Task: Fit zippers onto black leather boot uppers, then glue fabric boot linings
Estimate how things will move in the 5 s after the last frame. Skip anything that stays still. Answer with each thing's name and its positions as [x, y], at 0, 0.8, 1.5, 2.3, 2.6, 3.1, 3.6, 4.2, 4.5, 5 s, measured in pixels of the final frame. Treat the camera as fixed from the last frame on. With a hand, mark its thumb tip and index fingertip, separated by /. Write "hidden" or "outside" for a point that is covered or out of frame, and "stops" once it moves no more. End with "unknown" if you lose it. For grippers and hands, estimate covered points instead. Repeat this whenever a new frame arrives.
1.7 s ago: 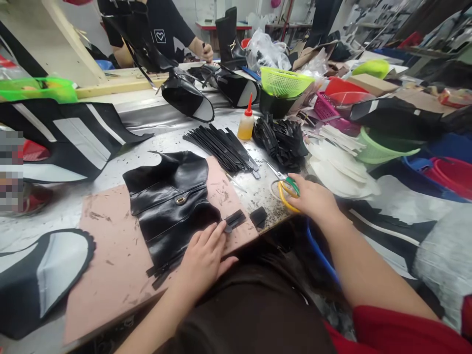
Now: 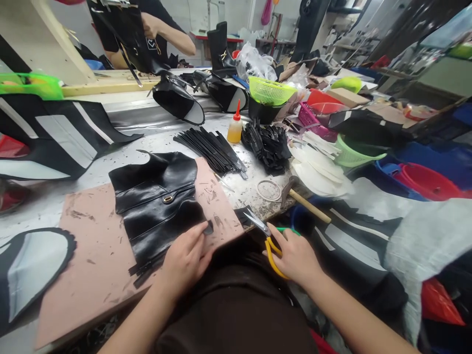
black leather boot upper with zipper: [159, 206] [162, 198] [153, 210] [145, 221] [148, 223] [145, 227] [145, 227] [141, 228] [147, 227] [143, 227]
scissors with green and yellow handles: [273, 241] [265, 189] [270, 197] stops
left hand: [210, 248]/[209, 236] [172, 240]/[164, 233] [180, 247]/[177, 245] [170, 263]/[169, 266] [189, 267]/[193, 261] [192, 263]/[195, 259] [193, 267]/[198, 268] [187, 266]/[196, 264] [193, 268]/[188, 268] [122, 261]/[123, 245]
right hand: [268, 249]/[269, 226] [259, 194]/[256, 191] [189, 241]/[187, 246] [236, 248]/[232, 246] [187, 254]/[190, 243] [201, 260]/[198, 263] [203, 259]/[203, 269] [205, 259]/[202, 269] [230, 267]/[233, 272] [159, 211]/[166, 213]

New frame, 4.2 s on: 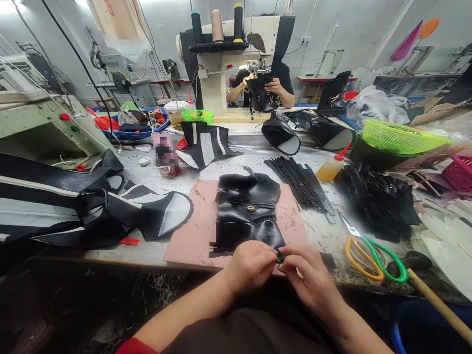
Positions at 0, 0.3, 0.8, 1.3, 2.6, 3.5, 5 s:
black leather boot upper with zipper: [248, 211] [249, 213] [244, 212] [256, 255] [250, 236] [237, 245] [252, 234]
left hand: [275, 259]/[282, 263] [275, 265]/[270, 262] [224, 227]/[225, 217] [202, 209]/[203, 203] [212, 219]/[212, 217] [220, 225]/[222, 223] [220, 243]/[222, 242]
right hand: [289, 264]/[285, 270] [319, 287]/[317, 296] [264, 206]/[263, 209] [287, 251]/[270, 235] [282, 244]/[258, 237] [240, 266]/[233, 271] [227, 260]/[237, 264]

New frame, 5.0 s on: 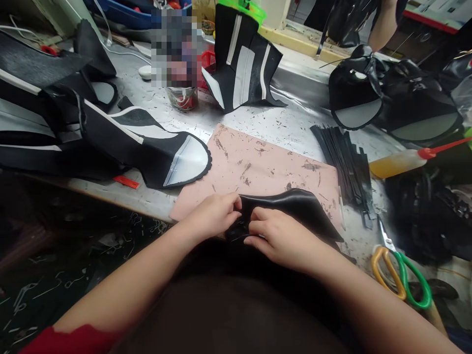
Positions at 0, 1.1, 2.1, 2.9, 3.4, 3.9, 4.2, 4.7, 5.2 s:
black leather boot upper with zipper: [284, 216] [278, 225] [275, 223] [276, 220] [276, 221] [275, 221] [273, 221] [275, 221] [271, 218]
left hand: [236, 213]/[238, 213] [224, 248]/[228, 252] [224, 250]/[222, 255] [231, 244]/[231, 246] [230, 245]/[230, 244] [241, 257]/[240, 236] [248, 262]/[249, 228] [246, 244]/[249, 234] [246, 237]/[250, 233]
right hand: [246, 238]/[255, 243] [244, 229]/[252, 235] [248, 234]/[253, 240] [245, 226]/[252, 235] [244, 226]/[249, 232] [258, 226]/[261, 228] [258, 219]/[262, 222] [277, 221]/[282, 226] [275, 221]/[275, 227]

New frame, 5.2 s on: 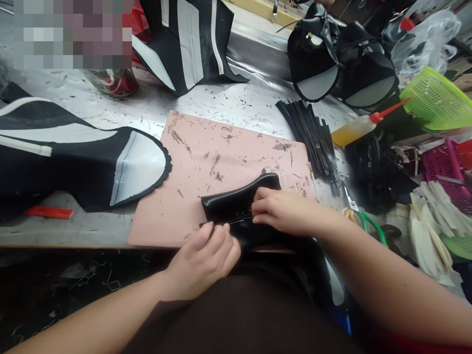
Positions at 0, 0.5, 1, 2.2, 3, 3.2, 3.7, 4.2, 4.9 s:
black leather boot upper with zipper: [251, 216] [252, 214] [263, 216] [259, 210] [263, 213] [263, 212] [268, 212] [266, 208] [270, 212]
left hand: [227, 245]/[231, 238] [241, 244]/[242, 230] [248, 248]/[253, 228] [258, 245]/[270, 223] [272, 242]/[282, 220] [274, 239]/[282, 218] [268, 236]/[282, 219] [268, 232]/[281, 219] [271, 237]/[275, 222]
right hand: [255, 218]/[257, 224] [252, 218]/[255, 222] [279, 218]/[286, 218] [295, 210]/[299, 217] [299, 208]/[304, 210] [301, 206]/[307, 212] [311, 196]/[318, 210] [299, 205]/[311, 212] [314, 195]/[310, 185]

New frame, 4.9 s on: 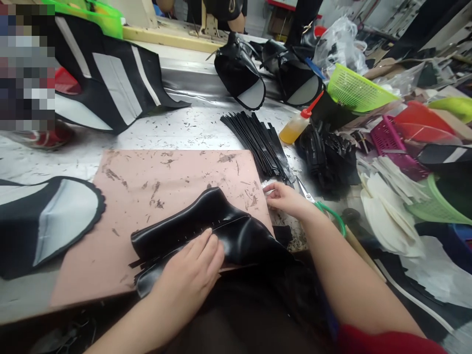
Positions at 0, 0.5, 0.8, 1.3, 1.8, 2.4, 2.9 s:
black leather boot upper with zipper: [218, 234] [205, 244] [193, 242] stops
white and yellow marking pen: [270, 191] [308, 174] [202, 269] [191, 256] [187, 256] [190, 256] [194, 252]
left hand: [218, 263]/[224, 245] [168, 295]/[192, 266] [176, 288]/[186, 265] [179, 288]/[181, 262] stops
right hand: [268, 203]/[263, 193] [277, 186]/[287, 189] [182, 262]/[181, 267] [175, 253]/[181, 260] [175, 254]/[180, 263] [178, 251]/[183, 260] [182, 246]/[187, 256]

